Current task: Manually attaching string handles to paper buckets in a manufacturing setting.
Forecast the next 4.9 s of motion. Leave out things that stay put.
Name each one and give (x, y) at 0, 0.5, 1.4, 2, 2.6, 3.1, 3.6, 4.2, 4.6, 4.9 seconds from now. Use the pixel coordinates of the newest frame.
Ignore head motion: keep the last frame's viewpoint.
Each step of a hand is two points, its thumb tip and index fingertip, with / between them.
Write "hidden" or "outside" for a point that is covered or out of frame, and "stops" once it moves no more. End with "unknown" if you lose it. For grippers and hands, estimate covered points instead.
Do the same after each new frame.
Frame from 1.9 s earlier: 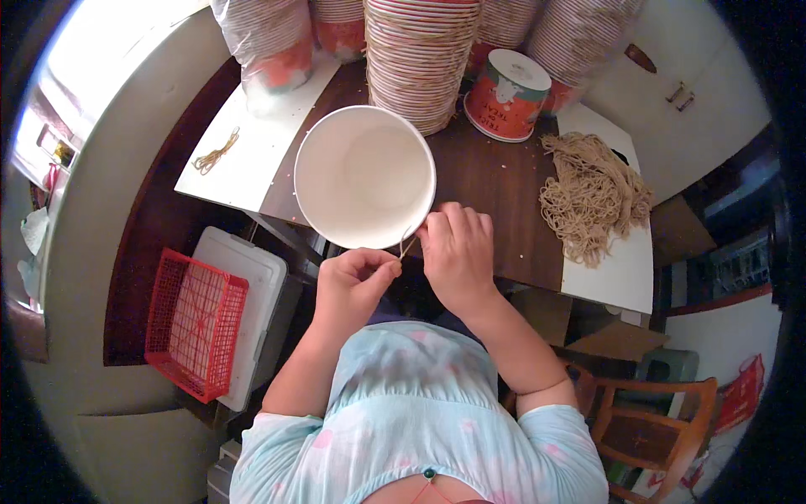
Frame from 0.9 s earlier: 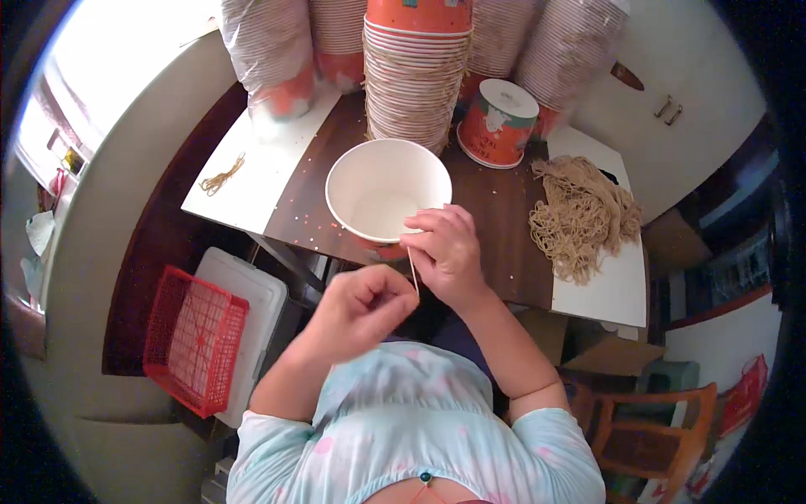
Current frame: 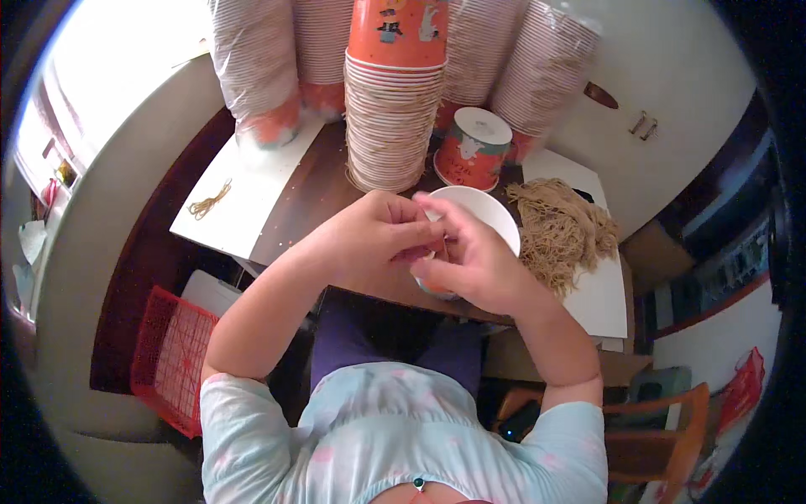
orange paper bucket with white interior: (476, 227) (476, 227) (476, 227) (476, 227) (466, 247) (466, 253) (483, 250) (482, 251) (485, 244) (470, 239)
tan twine string: (445, 246) (451, 244) (458, 254) (501, 273) (491, 274) (491, 278) (502, 270) (516, 261) (524, 255) (458, 265)
left hand: (434, 226)/(428, 247) (412, 266)/(411, 281) (428, 252)/(430, 268) (426, 216)/(425, 194) (425, 210)/(427, 210) (432, 229)/(421, 216) (416, 227)/(422, 231) (415, 235)/(422, 234) (420, 248)/(417, 244) (392, 260)/(396, 264)
right hand: (425, 266)/(427, 194) (462, 236)/(462, 231) (441, 256)/(444, 252) (479, 217)/(484, 213) (471, 216)/(478, 213) (463, 219)/(471, 216) (444, 239)/(448, 239) (432, 235)/(436, 237) (434, 249)/(434, 247) (459, 303)/(459, 263)

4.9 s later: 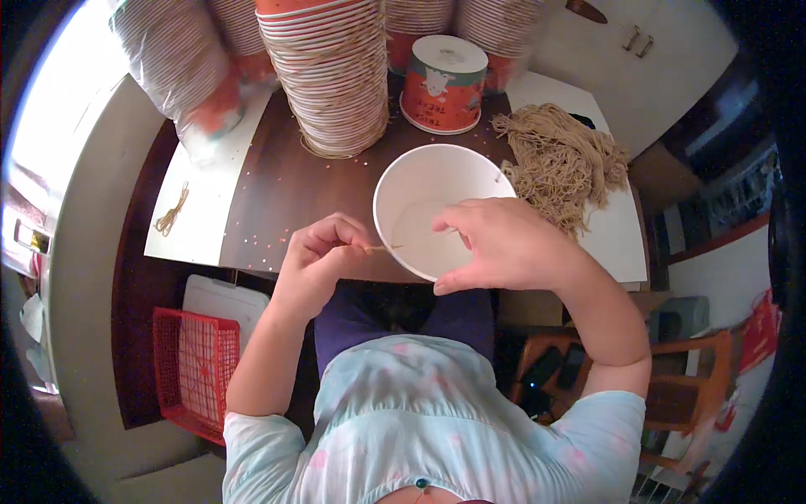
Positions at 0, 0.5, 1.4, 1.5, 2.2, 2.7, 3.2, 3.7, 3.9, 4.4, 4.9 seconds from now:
orange paper bucket with white interior: (443, 213) (434, 201) (436, 212) (447, 228) (451, 228) (444, 225) (433, 231) (418, 229) (421, 232) (438, 227) (432, 241)
tan twine string: (441, 234) (427, 242) (414, 250) (416, 248) (434, 233) (391, 259) (376, 244) (448, 211) (446, 215) (416, 269) (398, 252)
left hand: (357, 243)/(362, 248) (354, 263)/(360, 257) (406, 243)/(414, 247) (413, 256)/(420, 256) (385, 247)/(413, 246) (363, 236)/(375, 213) (249, 233)/(262, 217) (340, 266)/(366, 270) (343, 261)/(360, 266) (336, 249)/(344, 253) (402, 258)/(407, 261)
right hand: (449, 283)/(443, 229) (441, 251)/(445, 240) (438, 251)/(436, 241) (417, 245)/(414, 234) (446, 260)/(438, 226) (385, 274)/(380, 240) (392, 252)/(395, 249) (381, 285)/(382, 282) (386, 300)/(387, 293) (437, 278)/(422, 268) (404, 254)/(402, 246)

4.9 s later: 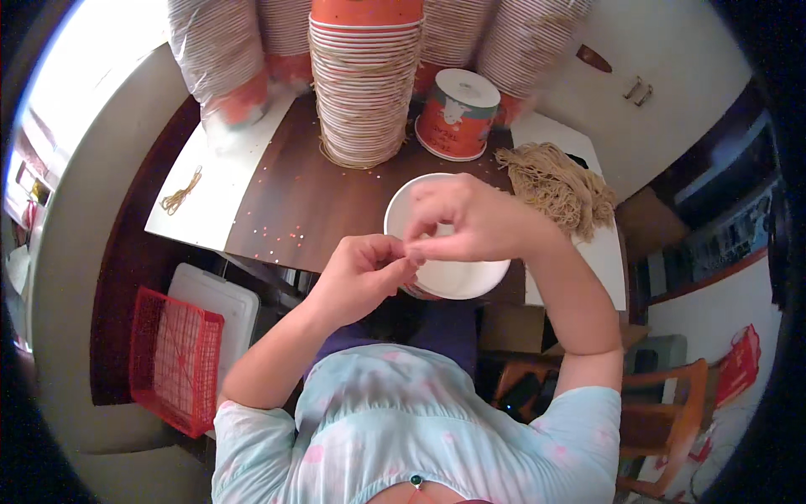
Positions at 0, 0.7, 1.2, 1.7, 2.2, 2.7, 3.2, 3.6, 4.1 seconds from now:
orange paper bucket with white interior: (447, 239) (446, 235) (429, 238) (366, 224) (395, 221) (389, 222) (390, 217) (393, 214) (395, 213)
tan twine string: (411, 251) (403, 258) (427, 253) (355, 246) (389, 241) (389, 244) (383, 227) (381, 225) (384, 220)
left hand: (412, 257)/(415, 262) (396, 265)/(398, 263) (387, 301)/(388, 294) (368, 297)/(371, 291) (370, 297)/(368, 287) (376, 301)/(375, 293) (370, 295)/(371, 285) (379, 303)/(381, 284) (371, 291)/(384, 278)
right hand: (418, 252)/(416, 245) (418, 275)/(420, 265) (417, 317)/(416, 305) (394, 296)/(377, 291) (395, 286)/(376, 281) (401, 286)/(380, 282) (403, 283)/(389, 277) (400, 282)/(387, 278) (410, 279)/(396, 275)

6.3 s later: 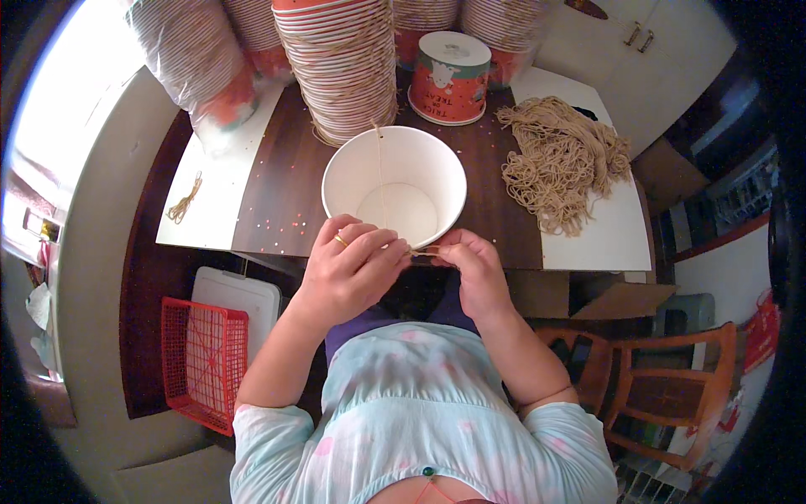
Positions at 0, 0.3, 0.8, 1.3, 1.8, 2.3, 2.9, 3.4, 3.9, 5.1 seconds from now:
orange paper bucket with white interior: (394, 188) (392, 189) (391, 189) (393, 191) (392, 193) (392, 194) (382, 197) (387, 213) (394, 211) outside
tan twine string: (380, 183) (380, 186) (379, 185) (381, 185) (376, 191) (375, 191) (372, 194) (377, 208) (370, 222) outside
left hand: (400, 262)/(405, 247) (399, 260)/(405, 247) (400, 264)/(412, 246) (401, 264)/(407, 246) (383, 259)/(390, 250) (378, 260)/(384, 249) (389, 264)/(390, 253) (384, 255)/(390, 213) (336, 180)/(311, 166) outside
right hand: (444, 246)/(432, 245) (444, 247)/(433, 248) (439, 253)/(444, 241) (420, 260)/(422, 250) (425, 261)/(426, 252) (424, 258)/(429, 252) (414, 268)/(421, 242) (409, 275)/(415, 274) (404, 284)/(410, 275) outside

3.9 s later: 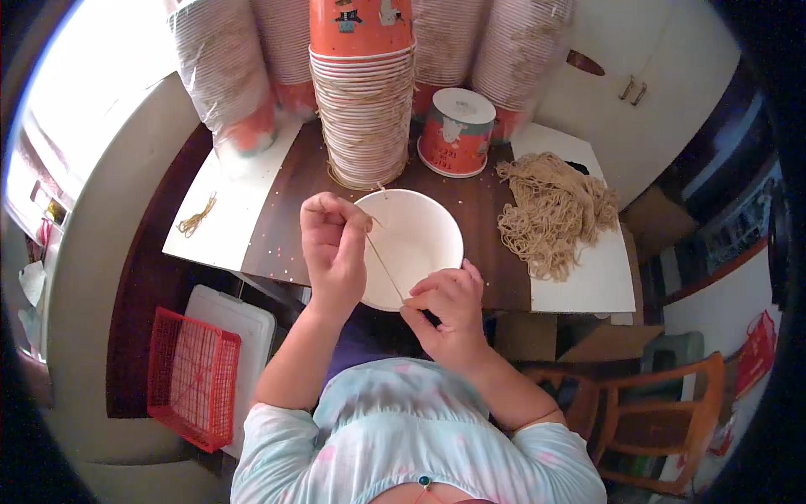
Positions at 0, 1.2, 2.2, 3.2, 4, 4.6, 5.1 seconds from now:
orange paper bucket with white interior: (403, 249) outside (361, 14) stops
tan twine string: (379, 258) (363, 34) (363, 34) hidden hidden hidden hidden
orange paper bucket with white interior: (456, 131) (456, 131) (460, 148) (516, 178) (408, 213) stops
orange paper bucket with white interior: hidden hidden (439, 187) (459, 126) (464, 135) stops
tan twine string: hidden hidden hidden hidden hidden (510, 206) (518, 137)
left hand: (358, 217)/(339, 202) outside (438, 185)/(439, 183) (430, 149)/(429, 149) (401, 269)/(398, 253) (441, 251)/(441, 241) (547, 111)/(539, 100)
right hand: (407, 314)/(413, 307) outside (478, 139)/(493, 128) (575, 213)/(559, 202) (509, 215)/(506, 210) (513, 198)/(515, 196) (553, 91)/(549, 96)

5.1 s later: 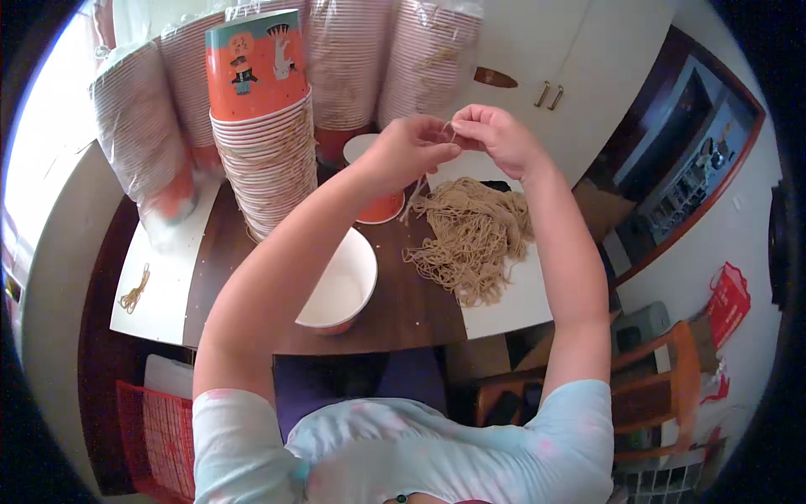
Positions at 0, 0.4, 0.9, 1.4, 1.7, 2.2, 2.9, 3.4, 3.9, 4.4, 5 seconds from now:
orange paper bucket with white interior: (330, 280) (330, 280) (330, 280) (330, 280) (330, 280) (330, 280) (354, 292) (354, 292) (354, 292) (358, 287) (330, 280)
tan twine string: (424, 176) (431, 168) (363, 311) (363, 358) (356, 366) (352, 362) (390, 317) (307, 288) (303, 290) (405, 271) (289, 327)
left hand: (450, 146)/(443, 134) (375, 203)/(371, 210) (367, 281)/(358, 300) (324, 304)/(344, 325) (341, 334)/(349, 344) (322, 301)/(315, 282) (290, 296)/(297, 287) (287, 293)/(294, 288) (289, 293)/(294, 287) (297, 299)/(297, 294) (274, 332)/(280, 334)
right hand: (457, 122)/(454, 127) (496, 140)/(492, 144) (374, 293)/(371, 220) (358, 316)/(352, 310) (356, 334)/(350, 327) (351, 308)/(353, 303) (325, 285)/(329, 282) (313, 285)/(316, 285) (311, 286)/(312, 286) (309, 292)/(312, 293) (352, 343)/(347, 311)

